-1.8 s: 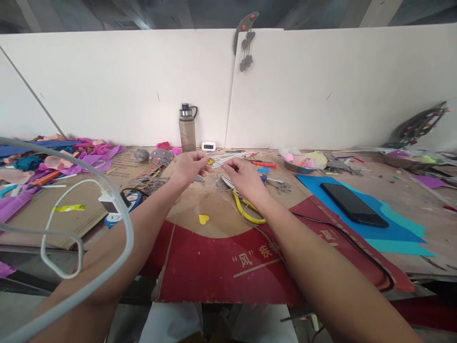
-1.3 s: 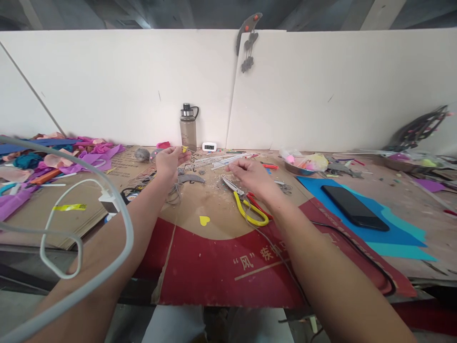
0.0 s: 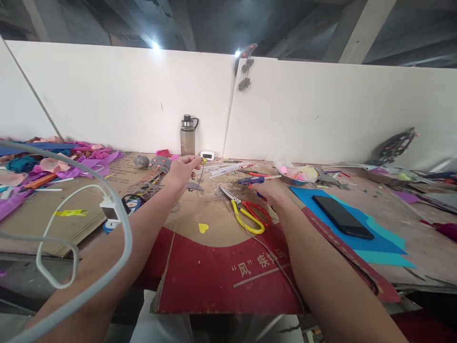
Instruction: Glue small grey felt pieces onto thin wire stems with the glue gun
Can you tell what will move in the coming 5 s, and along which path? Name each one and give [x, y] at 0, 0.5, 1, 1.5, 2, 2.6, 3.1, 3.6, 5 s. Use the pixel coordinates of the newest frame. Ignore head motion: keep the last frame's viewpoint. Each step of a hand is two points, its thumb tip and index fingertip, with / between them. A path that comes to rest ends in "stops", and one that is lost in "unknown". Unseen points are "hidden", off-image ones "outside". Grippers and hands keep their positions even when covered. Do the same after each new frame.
blue hot glue gun: [251, 181] [241, 152] [229, 160] stops
right hand: [252, 186]/[259, 189] [238, 169]/[237, 166] [228, 174]/[227, 171] [228, 174]/[227, 167] [228, 174]/[226, 164] [228, 174]/[226, 165] [228, 174]/[228, 162] [227, 175]/[226, 164] [227, 175]/[226, 166]

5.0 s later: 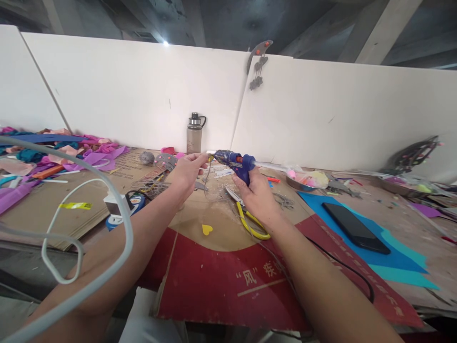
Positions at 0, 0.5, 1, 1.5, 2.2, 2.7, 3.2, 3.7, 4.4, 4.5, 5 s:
blue hot glue gun: [238, 161] [243, 159] [260, 166] [274, 197] stops
thin wire stem with yellow tip: [209, 166] [207, 164] [208, 165] [218, 172] [229, 170] [230, 173] [234, 174] [233, 175] [233, 175] [234, 175] [230, 172]
left hand: [210, 154]/[208, 160] [208, 154]/[205, 157] [208, 157]/[206, 159] [218, 162]/[219, 165] [227, 167]/[226, 170] [229, 169]/[228, 173] [236, 170]/[232, 172] [238, 173]/[234, 174] [234, 173]/[235, 174] [234, 176]/[235, 174] [229, 174]/[228, 175]
right hand: [235, 176]/[234, 166] [239, 173]/[238, 170] [254, 173]/[255, 176] [247, 173]/[250, 172] [237, 169]/[237, 174] [237, 170]/[239, 180] [240, 170]/[239, 175] [239, 171]/[239, 176] [239, 171]/[238, 177] [238, 173]/[237, 178] [234, 174]/[234, 173]

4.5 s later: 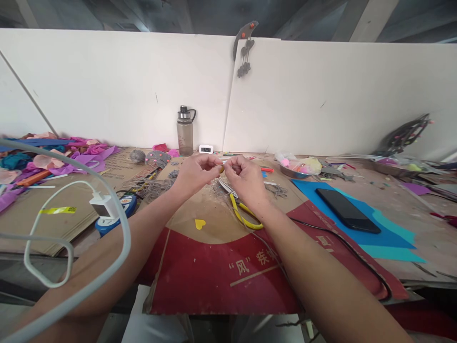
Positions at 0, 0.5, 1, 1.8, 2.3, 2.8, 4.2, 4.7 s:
blue hot glue gun: [260, 187] [260, 187] [260, 187] [260, 187] [260, 187] [248, 180] [222, 149] [222, 149]
thin wire stem with yellow tip: [223, 168] [218, 166] [222, 168] [204, 160] [202, 158] [203, 158] [199, 159] [198, 159]
left hand: [222, 169]/[223, 167] [217, 167]/[217, 168] [223, 166]/[223, 167] [203, 151]/[201, 155] [200, 146]/[196, 149] stops
right hand: [227, 165]/[226, 171] [223, 167]/[222, 166] [226, 166]/[226, 170] [213, 176]/[209, 182] [252, 164]/[252, 171] [247, 184]/[260, 186] [229, 168]/[227, 156] [228, 168]/[226, 158]

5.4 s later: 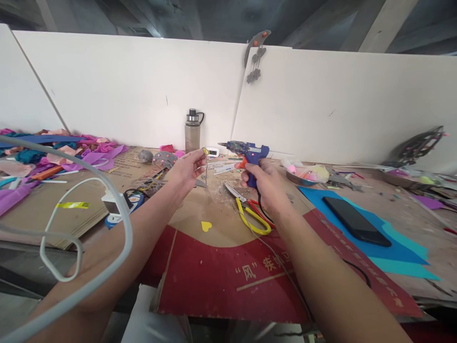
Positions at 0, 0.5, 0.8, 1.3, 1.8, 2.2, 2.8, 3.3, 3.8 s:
blue hot glue gun: [248, 152] [254, 185] [269, 187] [269, 187] [269, 187] hidden hidden hidden hidden
thin wire stem with yellow tip: [206, 161] [218, 168] [225, 170] [229, 169] stops
left hand: [207, 150]/[204, 153] [219, 159]/[219, 160] [225, 166]/[225, 165] [232, 168]/[229, 164] [232, 166]/[230, 166] [231, 167]/[229, 167] [232, 168]/[229, 171] [234, 171]/[235, 167] [227, 170]/[226, 174]
right hand: [247, 165]/[248, 164] [254, 176]/[263, 179] [231, 167]/[237, 164] [235, 168]/[234, 172] [237, 167]/[235, 174] [236, 167]/[235, 176] [236, 168]/[238, 176] [240, 169]/[240, 174] [236, 171]/[235, 171]

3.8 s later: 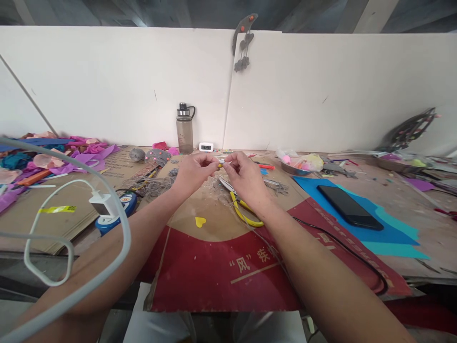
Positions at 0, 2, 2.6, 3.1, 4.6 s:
blue hot glue gun: hidden [254, 158] [226, 148] [225, 149] hidden
thin wire stem with yellow tip: [221, 165] [201, 160] [196, 156] stops
left hand: [218, 164]/[217, 169] [200, 149]/[201, 151] [195, 146]/[196, 148] stops
right hand: [227, 165]/[226, 165] [250, 168]/[252, 169] [223, 165]/[220, 158] [223, 165]/[222, 159] unknown

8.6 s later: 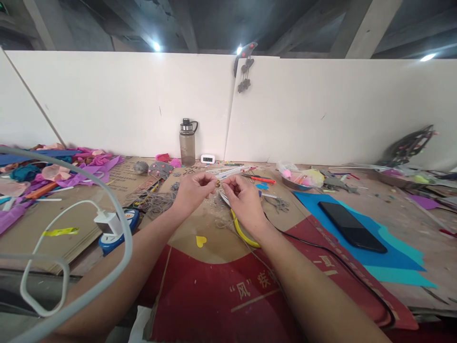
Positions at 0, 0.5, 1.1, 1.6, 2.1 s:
blue hot glue gun: [259, 193] [259, 193] hidden hidden [252, 170]
thin wire stem with yellow tip: [218, 185] [218, 186] [171, 163] [194, 177] [194, 174]
left hand: [216, 182]/[217, 185] [218, 182]/[217, 187] [168, 158]/[166, 161] [195, 162]/[194, 166] [194, 162]/[194, 167]
right hand: [225, 185]/[224, 187] [224, 184]/[223, 189] [223, 192]/[220, 200] unknown

